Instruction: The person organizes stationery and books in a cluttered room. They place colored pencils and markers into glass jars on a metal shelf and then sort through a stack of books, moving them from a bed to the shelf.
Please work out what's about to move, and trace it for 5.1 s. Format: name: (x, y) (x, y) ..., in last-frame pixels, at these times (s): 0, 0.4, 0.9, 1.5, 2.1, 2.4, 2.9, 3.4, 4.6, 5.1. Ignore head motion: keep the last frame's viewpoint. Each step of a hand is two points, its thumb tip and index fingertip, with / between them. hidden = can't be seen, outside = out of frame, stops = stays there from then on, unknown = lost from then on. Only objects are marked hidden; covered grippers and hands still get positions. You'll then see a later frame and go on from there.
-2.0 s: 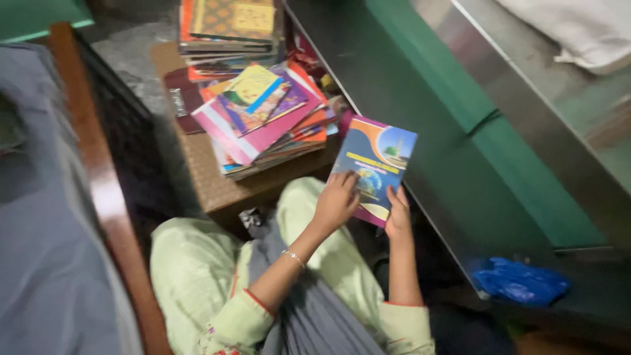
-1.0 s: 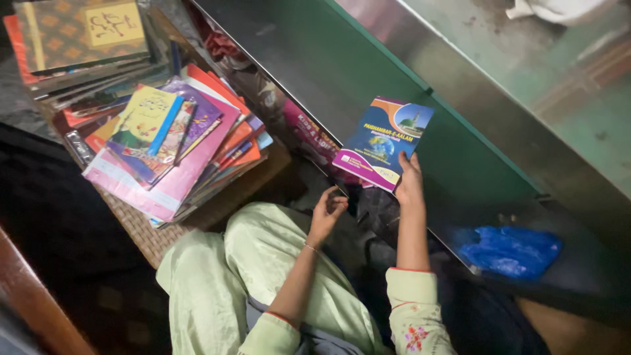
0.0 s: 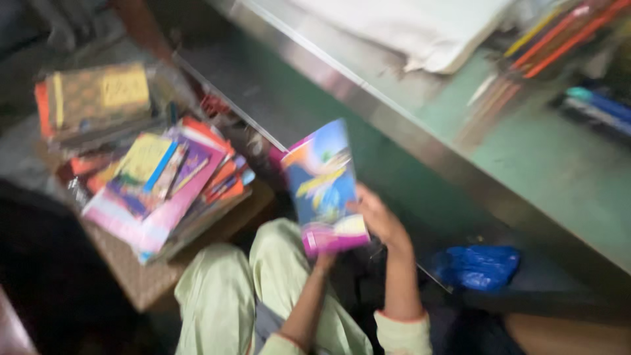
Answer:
blue and magenta book with globe cover: (325, 189) (532, 254) outside outside outside outside outside stops
bunch of blue and black markers: (601, 108) (601, 108) (601, 108) (599, 87) outside outside outside (596, 87) (587, 112) (579, 112)
left hand: (346, 228)/(340, 212) (387, 253)/(387, 228) (513, 205)/(567, 190) (526, 192)/(557, 173) (554, 162)/(590, 154) (563, 151)/(574, 126) (534, 138)/(540, 112) (522, 136)/(525, 95) (516, 138)/(507, 120) (516, 140)/(512, 120)
right hand: (348, 203)/(342, 187) (588, 257)/(561, 228) (616, 112)/(624, 81) (575, 105)/(569, 77) outside outside (607, 131)/(619, 110) (545, 97)/(549, 76) (563, 113)/(573, 83) (561, 118)/(575, 101)

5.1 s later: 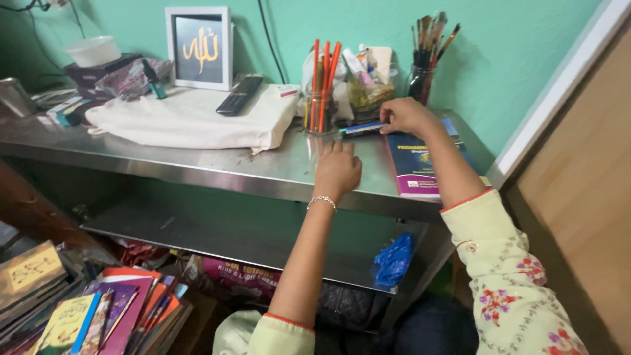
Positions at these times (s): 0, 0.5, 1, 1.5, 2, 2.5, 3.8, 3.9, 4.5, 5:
stack of small yellow and purple booklets: (84, 320) (84, 320) (84, 320) (84, 320) (84, 320) (89, 277) outside outside outside outside
left hand: (355, 159)/(350, 147) (354, 160)/(349, 147) (352, 180)/(341, 160) (154, 287)/(134, 268) (83, 285)/(60, 284) (98, 289)/(75, 288) outside outside outside outside
right hand: (384, 134)/(386, 121) (372, 95)/(382, 103) (336, 139)/(345, 143) (194, 248)/(199, 248) (161, 276)/(160, 270) (168, 276)/(170, 271) outside outside outside outside

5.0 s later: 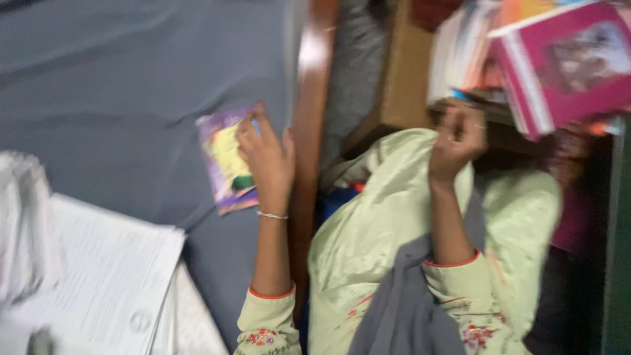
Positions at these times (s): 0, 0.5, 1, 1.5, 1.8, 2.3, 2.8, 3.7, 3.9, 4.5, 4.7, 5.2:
pink notebook with cartoon cover: (567, 65) outside outside outside outside outside outside outside stops
left hand: (289, 133)/(259, 104) (591, 135)/(630, 87) outside outside outside (615, 215)/outside (607, 218)/outside (627, 263)/outside outside outside (597, 95)/outside (471, 227)/(463, 206)
right hand: (454, 108)/(451, 106) (587, 164)/(576, 159) (589, 168)/(592, 154) outside outside outside outside outside outside outside outside (492, 218)/(498, 227)

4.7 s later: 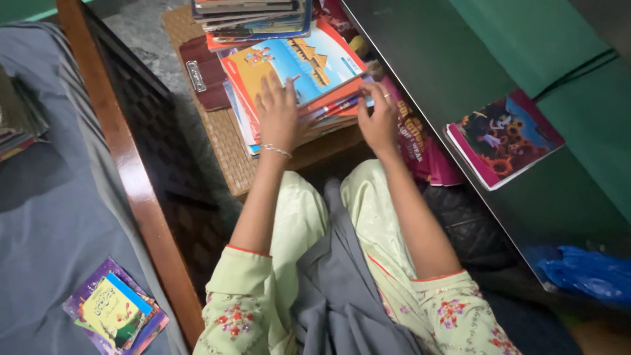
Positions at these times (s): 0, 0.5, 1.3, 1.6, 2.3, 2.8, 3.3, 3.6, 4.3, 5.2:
textbook with beach picture cover: (293, 69) (293, 69) (293, 69) (293, 69) (293, 69) (295, 64) (342, 97) (484, 110) (508, 109) (499, 102)
left hand: (313, 118)/(289, 78) (336, 248)/(323, 234) (261, 171)/(242, 151) (374, 278)/(386, 272) (205, 301)/(214, 290) (318, 97)/(290, 62) (361, 147)/(350, 113) (409, 129)/(411, 100) (437, 120)/(444, 99) (435, 114)/(446, 95)
right hand: (362, 100)/(363, 86) (344, 231)/(357, 232) (416, 154)/(429, 131) (399, 157)/(408, 136) (384, 150)/(379, 132) (344, 131)/(343, 119) (368, 117)/(376, 102) (490, 136)/(513, 124) (515, 133)/(534, 126) (463, 141)/(477, 126)

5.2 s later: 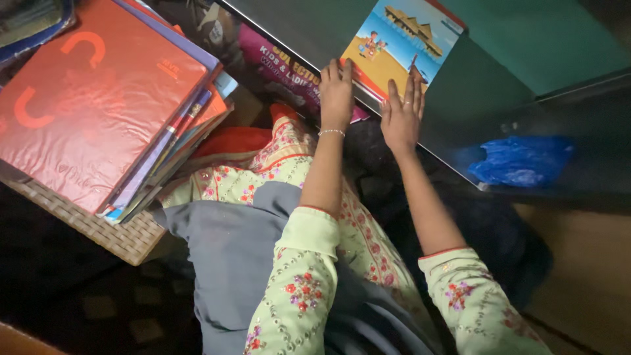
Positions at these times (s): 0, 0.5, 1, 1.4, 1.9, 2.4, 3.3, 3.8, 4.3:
textbook with beach picture cover: (402, 49) (412, 70) (412, 70) (412, 70) (412, 70) (412, 70) (412, 70) (412, 70) hidden
orange notebook: (94, 99) (94, 99) (147, 138) (206, 148) (220, 163) (189, 162) (422, 108) (425, 75) (423, 39)
left hand: (343, 85)/(345, 60) (264, 105)/(248, 74) (187, 171)/(156, 151) (248, 171)/(230, 155) (218, 184)/(217, 179) (80, 207)/(94, 192) (374, 173)/(377, 141) (372, 134)/(360, 100) (362, 127)/(346, 103)
right hand: (385, 103)/(391, 82) (295, 135)/(295, 111) (218, 168)/(189, 147) (269, 170)/(250, 166) (283, 159)/(271, 146) (315, 147)/(286, 140) (454, 122)/(442, 108) (453, 104)/(457, 89) (437, 68)/(450, 48)

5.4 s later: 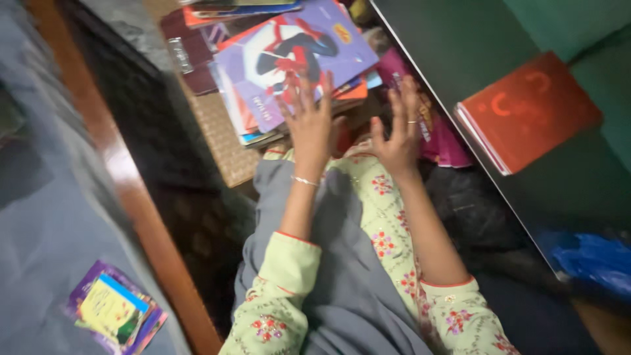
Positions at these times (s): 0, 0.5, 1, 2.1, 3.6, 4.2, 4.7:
purple Spider-Man notebook: (294, 61) (301, 84) (323, 73) (408, 151) (408, 156) (512, 125) (554, 93)
left hand: (340, 120)/(325, 76) (278, 135)/(289, 114) (315, 123)/(288, 101) (371, 149)/(370, 134) (366, 155)/(369, 142) (433, 148)/(428, 121) (441, 156)/(449, 140)
right hand: (375, 117)/(392, 88) (339, 129)/(335, 98) (405, 110)/(389, 80) (458, 152)/(446, 143) (460, 159)/(444, 151) (516, 157)/(541, 139) (565, 127)/(590, 109)

